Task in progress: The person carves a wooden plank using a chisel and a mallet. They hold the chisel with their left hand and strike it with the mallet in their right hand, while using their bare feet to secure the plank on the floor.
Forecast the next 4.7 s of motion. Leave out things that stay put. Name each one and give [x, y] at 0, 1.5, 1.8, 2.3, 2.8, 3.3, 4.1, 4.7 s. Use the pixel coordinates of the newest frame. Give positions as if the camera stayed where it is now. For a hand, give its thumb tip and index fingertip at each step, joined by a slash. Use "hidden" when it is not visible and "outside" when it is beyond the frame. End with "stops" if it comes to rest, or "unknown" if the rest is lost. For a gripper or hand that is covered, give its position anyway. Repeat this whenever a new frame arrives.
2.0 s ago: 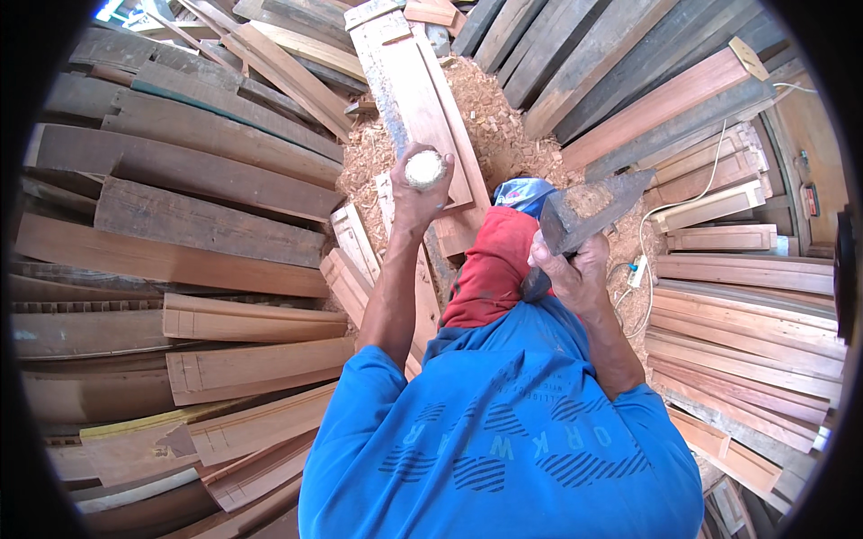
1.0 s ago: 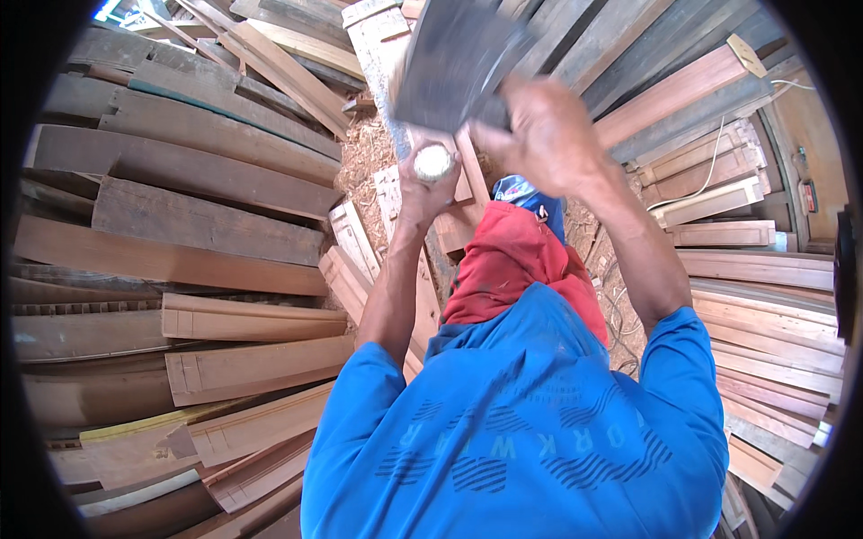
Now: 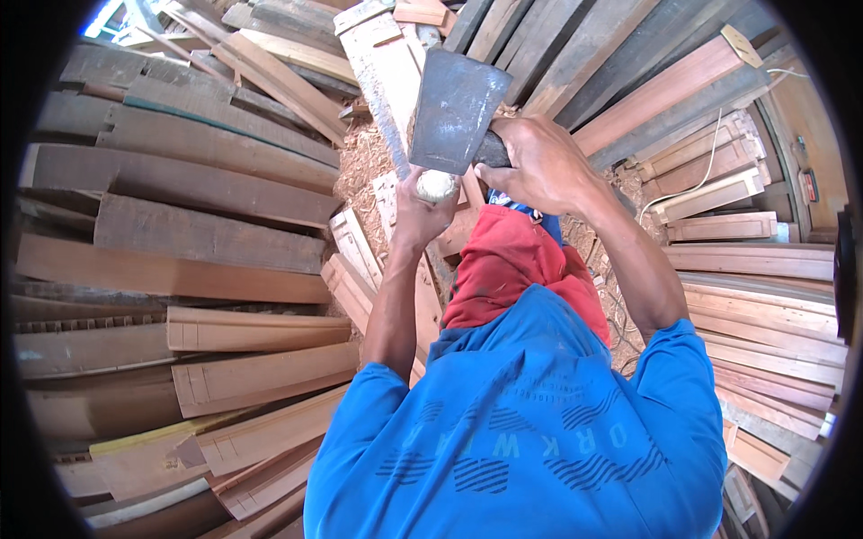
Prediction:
chisel with a pale, worn handle end: [434, 186] [434, 170] [439, 185] [453, 208] [587, 267] [423, 162] [430, 177] [436, 167]
dark wooden mallet: [465, 119] [623, 89] [482, 136] [581, 202] [611, 194] [600, 165] [666, 152] [525, 22]
left hand: [456, 176]/[447, 176] [459, 157]/[449, 158] [464, 170]/[456, 159] [486, 191]/[475, 182] [609, 274]/[615, 260] [450, 145]/[436, 146] [456, 165]/[442, 163] [462, 159]/[448, 156]
right hand: [495, 168]/[490, 136] [536, 125]/[545, 117] [495, 180]/[496, 150] [554, 218]/[549, 208] [588, 222]/[574, 205] [556, 211]/[565, 202] [553, 174]/[567, 175] [465, 104]/[484, 74]

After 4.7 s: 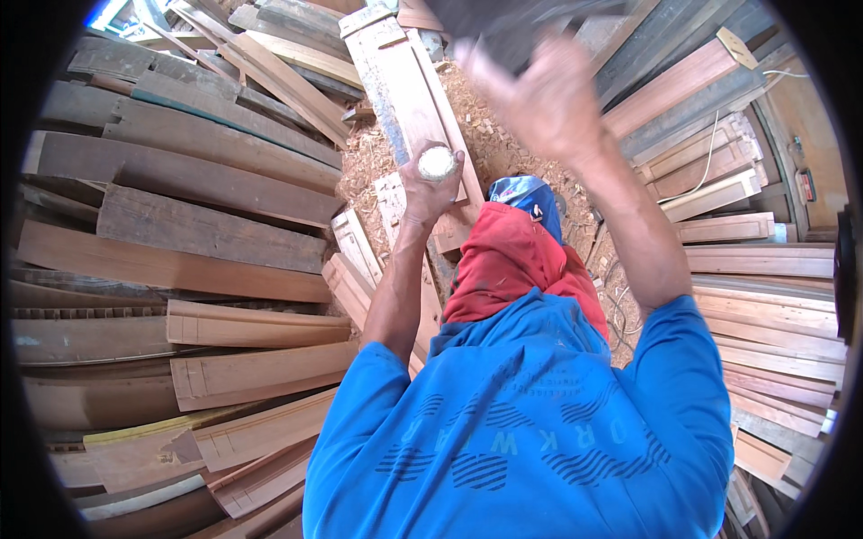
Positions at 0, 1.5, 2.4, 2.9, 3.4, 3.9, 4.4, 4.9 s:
chisel with a pale, worn handle end: [436, 164] [437, 172] [425, 166] [437, 179] [456, 171] [596, 282] [582, 272] [569, 250]
dark wooden mallet: [519, 22] [494, 105] [486, 78] [459, 132] [492, 123] [589, 179] [627, 221] [595, 210]
left hand: [460, 156]/[447, 154] [462, 158]/[449, 148] [450, 151]/[440, 150] [462, 163]/[449, 154] [475, 171]/[466, 163] [606, 284]/[614, 275] [505, 237]/[491, 183] [584, 265]/[594, 230]
right hand: [463, 98]/[481, 71] [501, 152]/[507, 126] [506, 149]/[503, 106] [492, 161]/[492, 134] [507, 180]/[506, 144] [560, 222]/[558, 207] [591, 236]/[601, 231] [589, 208]/[578, 213]

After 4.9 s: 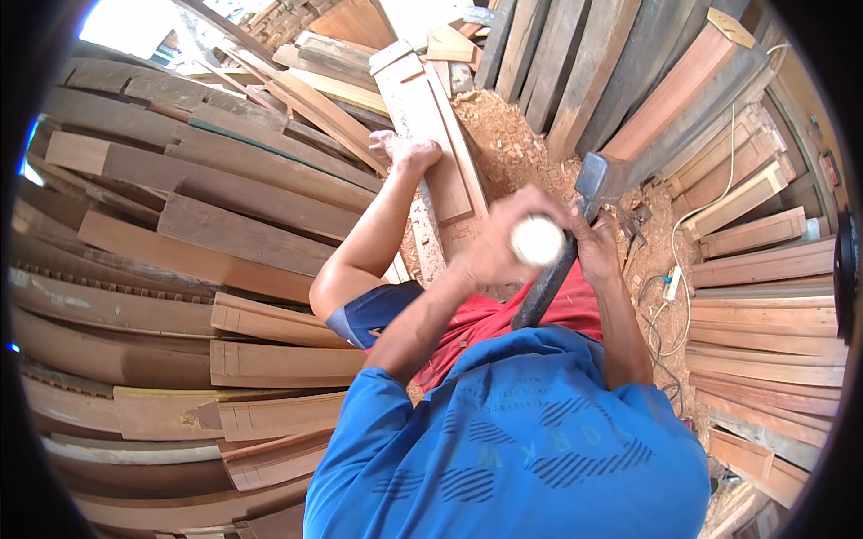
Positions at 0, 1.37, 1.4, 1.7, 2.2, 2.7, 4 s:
chisel with a pale, worn handle end: [537, 241] [501, 199] [504, 198] [493, 193] [501, 201] [497, 205] [460, 172]
dark wooden mallet: [580, 209] [589, 165] [574, 174] [587, 166] [584, 166] [549, 192] [558, 191]
left hand: [555, 256]/[558, 220] [530, 200]/[527, 192] [531, 201]/[527, 192] [522, 192]/[516, 185] [523, 208]/[519, 195] [523, 211]/[520, 198] [491, 171]/[485, 167]
right hand: [570, 206]/[565, 214] [555, 188]/[567, 196] [550, 197]/[565, 202] [562, 183]/[572, 194] [556, 186]/[563, 196] [549, 206]/[560, 214] [539, 211]/[547, 212]

